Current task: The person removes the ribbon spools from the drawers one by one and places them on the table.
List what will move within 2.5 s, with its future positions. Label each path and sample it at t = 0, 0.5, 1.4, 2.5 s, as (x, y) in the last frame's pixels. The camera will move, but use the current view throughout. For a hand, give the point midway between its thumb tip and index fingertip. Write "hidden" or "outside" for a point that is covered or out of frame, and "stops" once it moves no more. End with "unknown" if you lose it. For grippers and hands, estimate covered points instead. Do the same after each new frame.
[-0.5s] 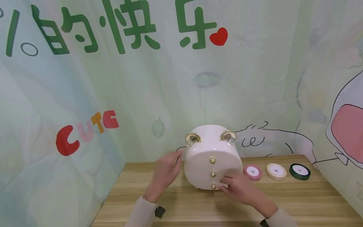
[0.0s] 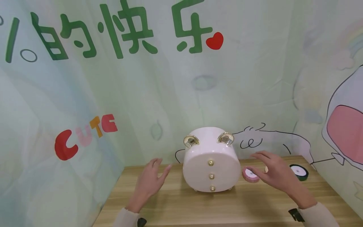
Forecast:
right hand: (242, 162) (265, 154) (267, 153) (264, 154)

